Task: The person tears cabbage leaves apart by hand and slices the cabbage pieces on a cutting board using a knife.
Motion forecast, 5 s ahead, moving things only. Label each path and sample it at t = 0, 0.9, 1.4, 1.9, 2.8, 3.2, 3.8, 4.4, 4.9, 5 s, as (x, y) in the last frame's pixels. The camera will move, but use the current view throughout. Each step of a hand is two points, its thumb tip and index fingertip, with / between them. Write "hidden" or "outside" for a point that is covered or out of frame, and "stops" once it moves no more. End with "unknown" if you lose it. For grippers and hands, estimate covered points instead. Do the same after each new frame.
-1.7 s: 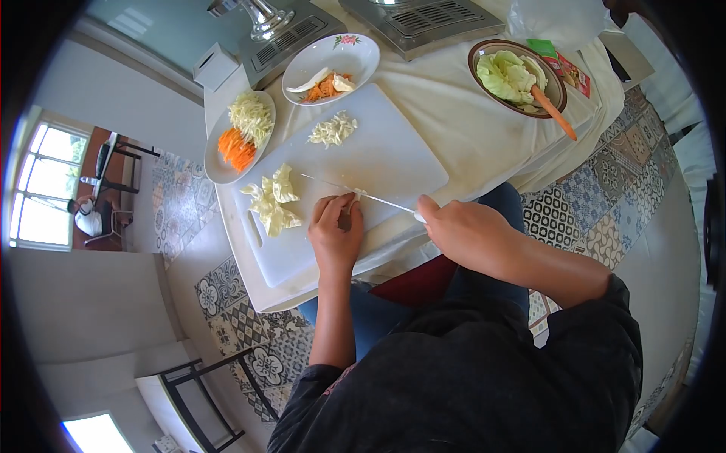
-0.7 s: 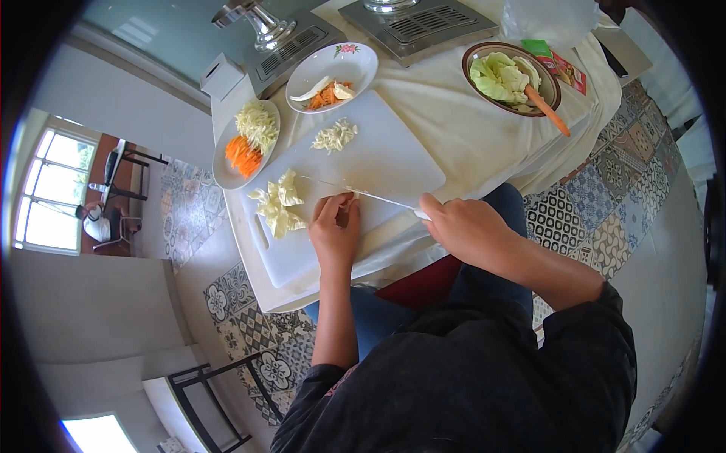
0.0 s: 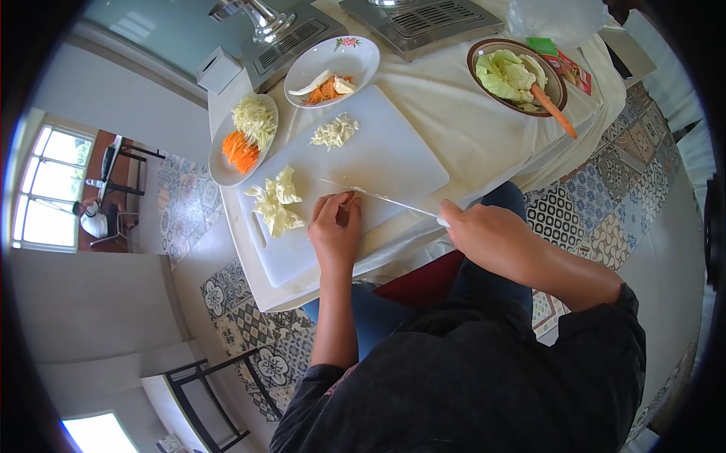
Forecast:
white-handled kitchen knife: (395, 203) (378, 198) (381, 200) (392, 202) (392, 194) (382, 201) (382, 201) (387, 192) (377, 200) (375, 200)
right hand: (455, 231)/(459, 218) (440, 225)/(443, 216) (444, 228)/(447, 216) (455, 231)/(456, 222) (449, 221)/(454, 208) (446, 228)/(444, 218) (445, 226)/(442, 216) (445, 218)/(448, 205) (436, 227)/(439, 213) (436, 228)/(438, 213)

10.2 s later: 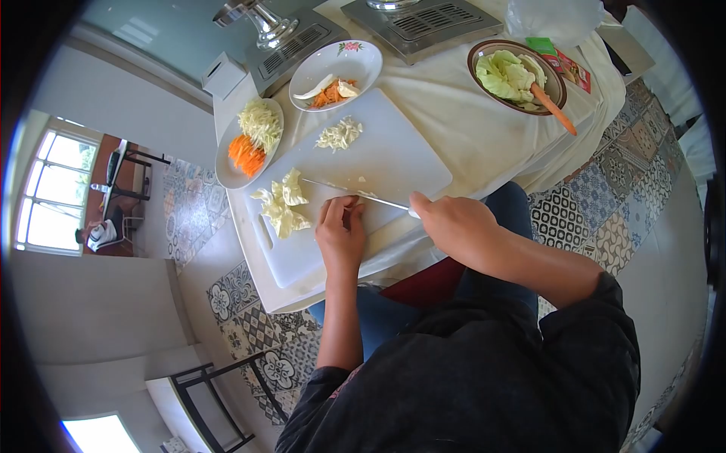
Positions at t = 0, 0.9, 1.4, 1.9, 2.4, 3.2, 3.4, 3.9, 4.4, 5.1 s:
white-handled kitchen knife: (373, 199) (377, 195) (367, 190) (362, 194) (366, 195) (367, 194) (371, 187) (358, 193) (373, 201) (356, 192)
left hand: (354, 208)/(351, 201) (351, 206)/(345, 201) (347, 199)/(343, 190) stops
right hand: (433, 220)/(429, 208) (428, 224)/(443, 212) (407, 220)/(425, 215) (403, 228)/(418, 219) (407, 227)/(422, 218) (413, 225)/(427, 216) (410, 216)/(427, 206) (400, 227)/(413, 218) (415, 237)/(431, 228) (395, 224)/(408, 213)

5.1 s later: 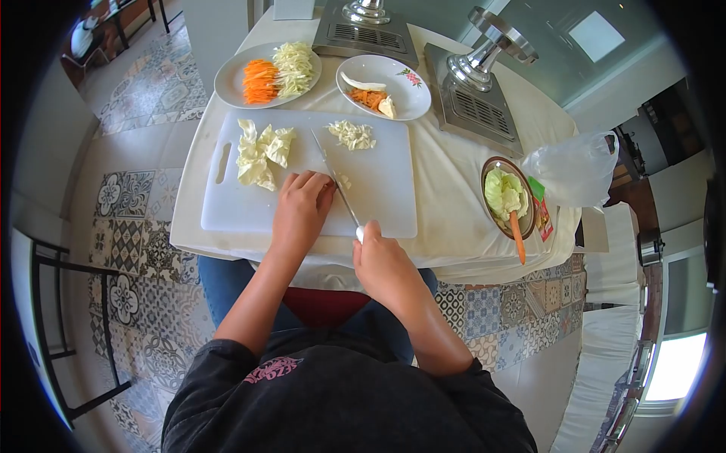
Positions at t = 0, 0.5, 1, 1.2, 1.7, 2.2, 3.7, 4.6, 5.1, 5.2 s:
white-handled kitchen knife: (343, 194) (359, 222) (360, 217) (360, 214) (352, 212) (355, 221) (352, 216) (347, 209) (353, 216) (354, 219)
right hand: (358, 242)/(371, 240) (380, 275)/(394, 274) (380, 270)/(396, 270) (379, 265)/(394, 266) (368, 264)/(383, 264) (372, 274)/(387, 274) (369, 269)/(384, 271) (365, 261)/(378, 259) (370, 268)/(385, 268) (372, 272)/(387, 272)

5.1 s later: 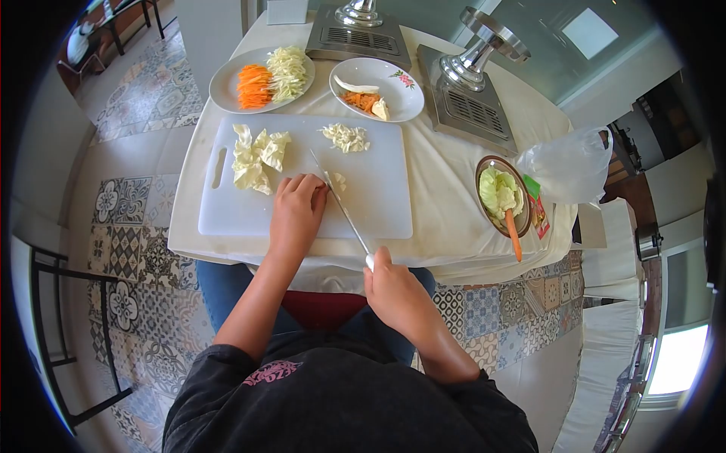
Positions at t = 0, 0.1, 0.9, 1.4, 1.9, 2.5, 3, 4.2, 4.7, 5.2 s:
white-handled kitchen knife: (348, 217) (350, 221) (356, 223) (351, 229) (342, 213) (344, 216) (358, 223) (354, 236) (340, 210) (358, 229)
right hand: (367, 270)/(381, 269) (368, 273)/(383, 272) (376, 276)/(392, 276) (368, 283)/(383, 282) (359, 268)/(373, 264) (363, 269)/(376, 266) (375, 274)/(390, 274) (372, 287)/(387, 285) (358, 261)/(371, 258) (377, 280)/(392, 277)

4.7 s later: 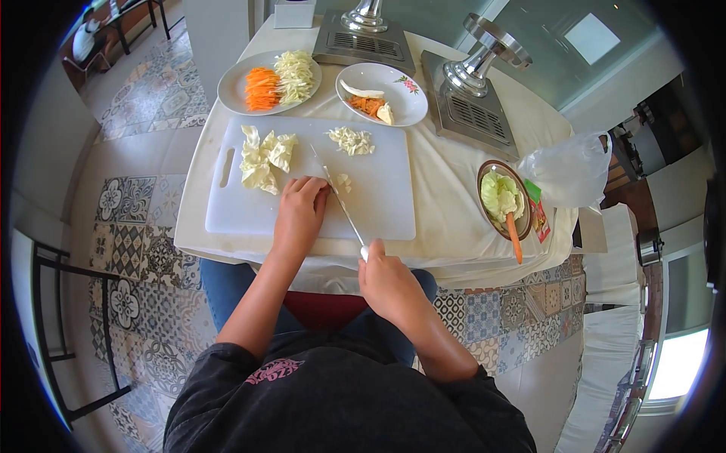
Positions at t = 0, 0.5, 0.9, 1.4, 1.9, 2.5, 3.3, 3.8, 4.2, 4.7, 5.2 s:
white-handled kitchen knife: (345, 211) (363, 230) (354, 223) (357, 232) (354, 226) (355, 227) (352, 208) (356, 218) (353, 211) (350, 205) (358, 210)
right hand: (363, 260)/(375, 258) (381, 279)/(395, 277) (373, 275)/(390, 274) (375, 284)/(391, 282) (370, 274)/(385, 273) (373, 276)/(388, 274) (368, 260)/(383, 259) (374, 269)/(389, 267) (374, 259)/(387, 259) (368, 253)/(382, 252) (379, 259)/(392, 256)

